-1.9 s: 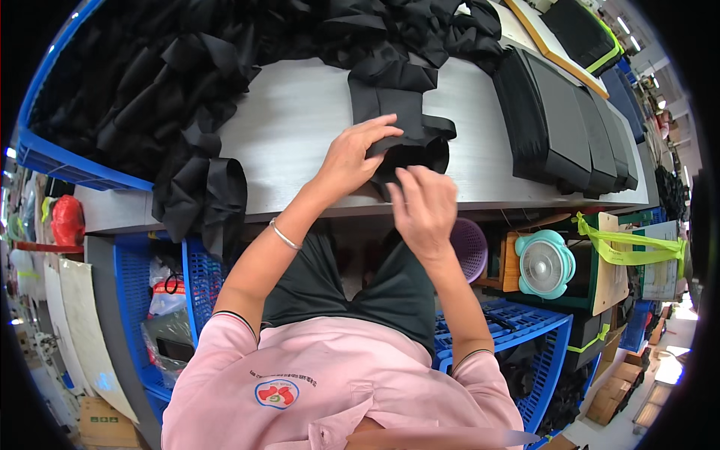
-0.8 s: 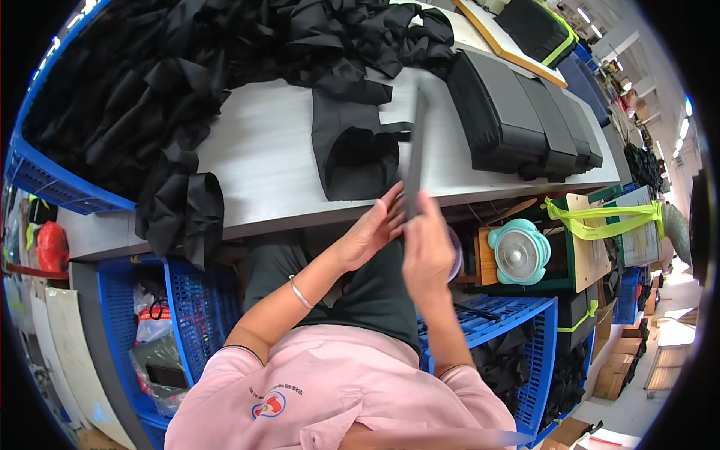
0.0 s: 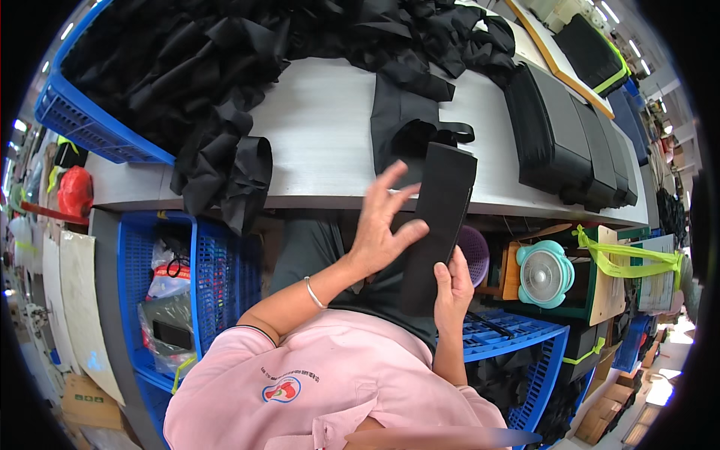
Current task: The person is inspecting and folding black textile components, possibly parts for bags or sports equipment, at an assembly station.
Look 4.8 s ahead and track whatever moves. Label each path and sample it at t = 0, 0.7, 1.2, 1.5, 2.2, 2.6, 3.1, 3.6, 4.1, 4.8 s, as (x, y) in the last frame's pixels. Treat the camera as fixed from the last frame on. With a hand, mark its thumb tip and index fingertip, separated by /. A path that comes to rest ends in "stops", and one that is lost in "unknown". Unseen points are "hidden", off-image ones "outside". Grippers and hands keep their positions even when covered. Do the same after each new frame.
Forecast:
black fabric sleeve with loop: (405, 115) (443, 151) (467, 171) (463, 175) (458, 166) (454, 171) (443, 163) (445, 187) (400, 214) (427, 262)
dark grey foam panel: (439, 223) (457, 215) (442, 245) (447, 246) hidden hidden hidden hidden hidden hidden
left hand: (424, 221)/(419, 191) (432, 236)/(464, 219) (422, 233)/(437, 188) (426, 233)/(449, 199) (390, 215)/(399, 187) (394, 223)/(406, 216) (407, 244)/(411, 246) (371, 236)/(375, 228) (365, 196)/(376, 195) (382, 213)/(392, 205)
right hand: (437, 263)/(446, 240) (423, 204)/(426, 191) (478, 191)/(467, 177) (475, 200)/(462, 184) (452, 196)/(453, 183) (411, 206)/(417, 195) (400, 208)/(405, 202) (397, 234)/(399, 228) (462, 252)/(470, 243) (456, 272)/(447, 261)

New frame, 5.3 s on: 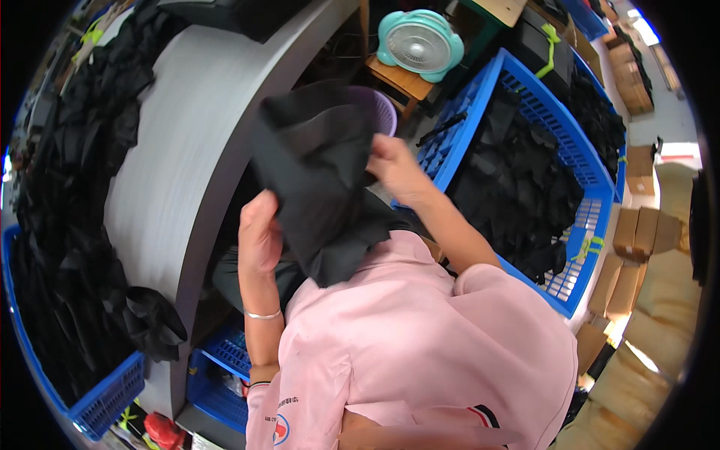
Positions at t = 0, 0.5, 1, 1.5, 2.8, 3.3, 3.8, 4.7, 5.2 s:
black fabric sleeve with loop: (152, 321) (152, 321) (152, 321) (168, 236) (181, 170) (227, 175) (211, 191) (244, 278) (309, 257)
left hand: (267, 198)/(284, 176) (254, 228)/(253, 213) (166, 296)/(152, 302) (155, 241)/(141, 234) (262, 179)/(255, 182) (313, 230)/(307, 223) (170, 185)/(181, 177) (190, 241)/(195, 239) (287, 260)/(284, 263)
right hand: (352, 160)/(345, 152) (545, 182)/(554, 179) (296, 148)/(281, 137) (192, 214)/(174, 219) (238, 178)/(226, 164) (200, 113)/(199, 108) (210, 202)/(203, 196) (247, 233)/(254, 242) (234, 278)/(242, 278)

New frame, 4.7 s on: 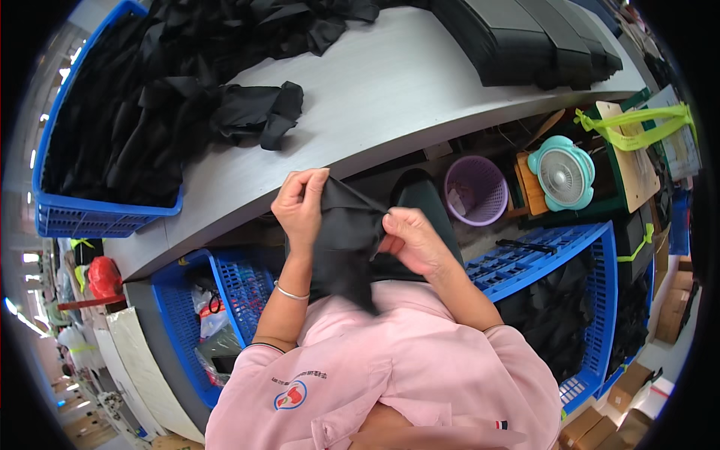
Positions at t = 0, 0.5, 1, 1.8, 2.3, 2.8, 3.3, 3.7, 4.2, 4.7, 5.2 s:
black fabric sleeve with loop: (345, 242) (387, 264) (311, 252) (300, 273) (329, 274) (363, 172) (347, 134) (368, 85) (381, 81) (365, 81) (350, 73)
left hand: (322, 174)/(326, 175) (372, 253)/(366, 253) (341, 247)/(335, 228) (329, 255)/(333, 219) (343, 262)/(347, 229) (375, 191)/(384, 163) (349, 145)/(362, 125) (357, 139)/(364, 131) (356, 112)/(361, 102) (360, 111)/(364, 101) (341, 112)/(321, 91)
right hand: (380, 212)/(378, 223) (317, 231)/(319, 235) (339, 259)/(332, 253) (349, 245)/(346, 237) (396, 234)/(394, 237) (432, 96)/(425, 78) (414, 132)/(405, 119) (428, 49)/(428, 42) (380, 119)/(384, 116) (402, 96)/(385, 100) (415, 90)/(415, 79)

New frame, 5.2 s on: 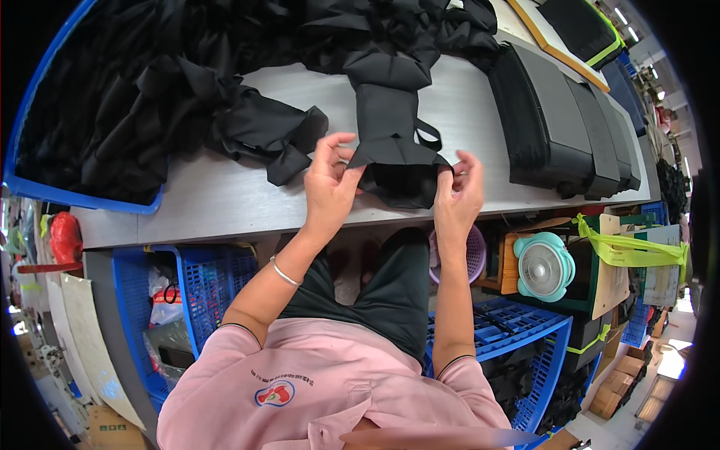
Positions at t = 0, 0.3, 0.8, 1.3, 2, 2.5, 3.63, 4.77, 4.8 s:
black fabric sleeve with loop: (390, 129) (381, 127) (385, 127) (385, 127) (385, 127) (385, 127) (444, 158) (443, 178) (443, 178)
dark grey foam panel: (556, 99) (556, 99) (556, 99) (549, 108) (426, 268) (396, 240) (424, 248) hidden hidden
left hand: (364, 169)/(350, 136) (346, 173)/(334, 123) (379, 159)/(371, 116) (421, 239)/(427, 213) (431, 251)/(450, 252) (365, 221)/(355, 193) (409, 241)/(386, 188) (381, 255)/(405, 231) (378, 254)/(403, 230)
right hand: (447, 169)/(452, 157) (437, 181)/(441, 159) (535, 127)/(553, 117) (539, 141)/(544, 150) (415, 323)/(416, 324) (405, 284)/(419, 258) (451, 201)/(445, 180) (452, 217)/(447, 190) (451, 216)/(447, 191)

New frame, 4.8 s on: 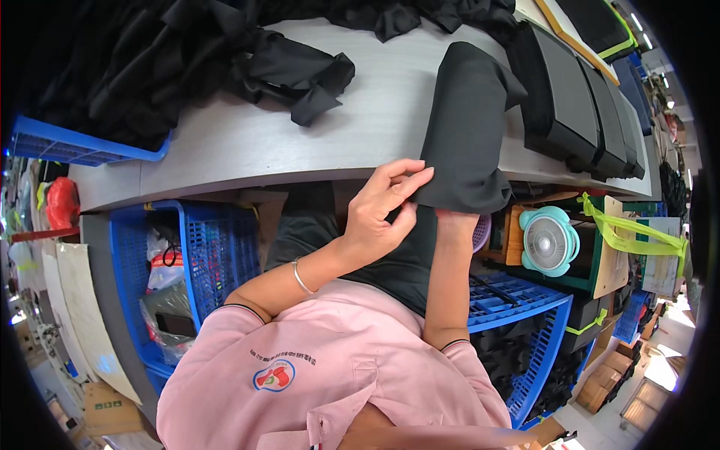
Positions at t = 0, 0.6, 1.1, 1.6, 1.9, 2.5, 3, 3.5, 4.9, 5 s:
black fabric sleeve with loop: (468, 129) (461, 128) (449, 117) (480, 126) (485, 136) (433, 139) (401, 174) (404, 221) (422, 216) (416, 204)
left hand: (402, 200)/(431, 172) (395, 200)/(408, 164) (391, 180)/(397, 152) (420, 198)/(424, 201) (424, 198)/(428, 195) (371, 194)/(370, 187) (374, 180)/(380, 171) (388, 202)/(402, 190) (404, 212)/(404, 195) (396, 217)/(393, 195)
right hand: (472, 169)/(468, 146) (447, 166)/(453, 151) (430, 164)/(441, 145) (423, 165)/(429, 151) (414, 164)/(417, 154) (389, 191)/(395, 189) (443, 226)/(445, 219) (437, 211)/(441, 183) (453, 213)/(457, 209) (444, 226)/(449, 217)

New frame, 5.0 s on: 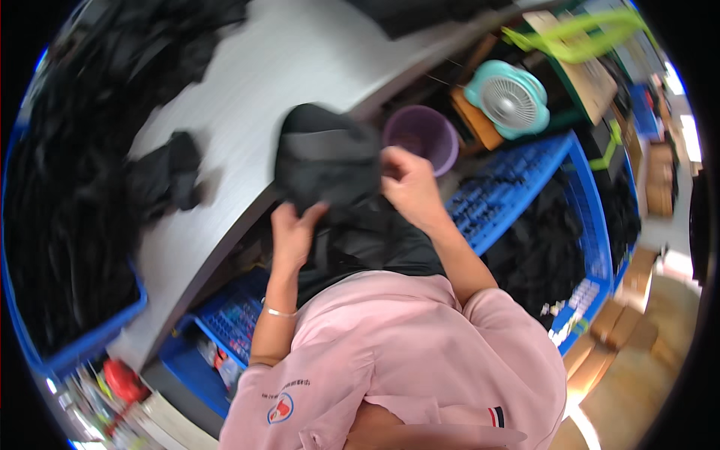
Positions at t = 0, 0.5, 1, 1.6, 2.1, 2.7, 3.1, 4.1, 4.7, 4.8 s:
black fabric sleeve with loop: (335, 180) (393, 163) (598, 255) hidden hidden hidden hidden hidden hidden hidden
black fabric sleeve: (167, 175) (167, 175) (167, 175) (167, 175) (230, 131) (287, 111) (288, 137) (350, 119) (243, 179) (247, 175)
left hand: (328, 205)/(316, 185) (374, 191)/(369, 176) (340, 206)/(341, 194) (192, 193)/(172, 184) (240, 191)/(197, 183) (295, 153)/(290, 153) (376, 203)/(367, 200) (358, 217)/(353, 208) (158, 132)/(174, 128) (158, 139)/(175, 136)
right hand: (374, 177)/(372, 165) (433, 202)/(434, 183) (575, 277)/(582, 275) (373, 150)/(365, 132) (265, 156)/(268, 152) (313, 172)/(306, 159) (315, 137)/(310, 115) (320, 62)/(317, 53) (318, 242)/(296, 230) (337, 210)/(311, 205)

